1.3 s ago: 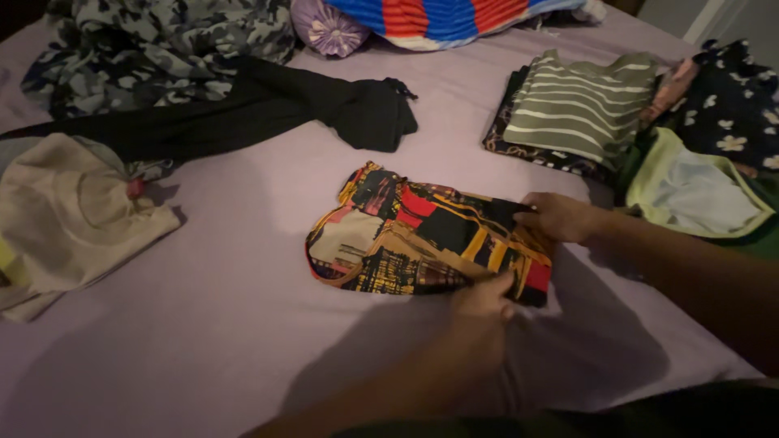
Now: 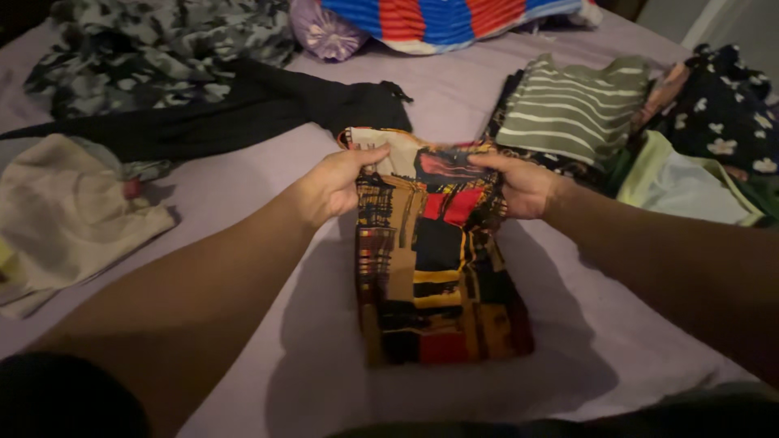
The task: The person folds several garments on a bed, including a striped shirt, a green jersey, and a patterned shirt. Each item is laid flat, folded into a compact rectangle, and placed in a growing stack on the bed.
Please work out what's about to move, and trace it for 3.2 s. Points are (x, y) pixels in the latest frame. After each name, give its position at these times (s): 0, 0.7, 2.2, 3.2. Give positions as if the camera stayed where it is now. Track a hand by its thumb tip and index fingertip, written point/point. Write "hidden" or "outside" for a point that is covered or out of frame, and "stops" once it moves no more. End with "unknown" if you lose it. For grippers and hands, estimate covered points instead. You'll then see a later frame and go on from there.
red, black and gold patterned shirt: (436, 253) (478, 243) (572, 118) (572, 118)
left hand: (386, 146)/(402, 152) (481, 138)/(484, 144) (481, 192)/(476, 129) (130, 256)/(112, 249)
right hand: (472, 159)/(448, 167) (592, 171)/(577, 166) (480, 176)/(489, 126) (402, 238)/(403, 203)

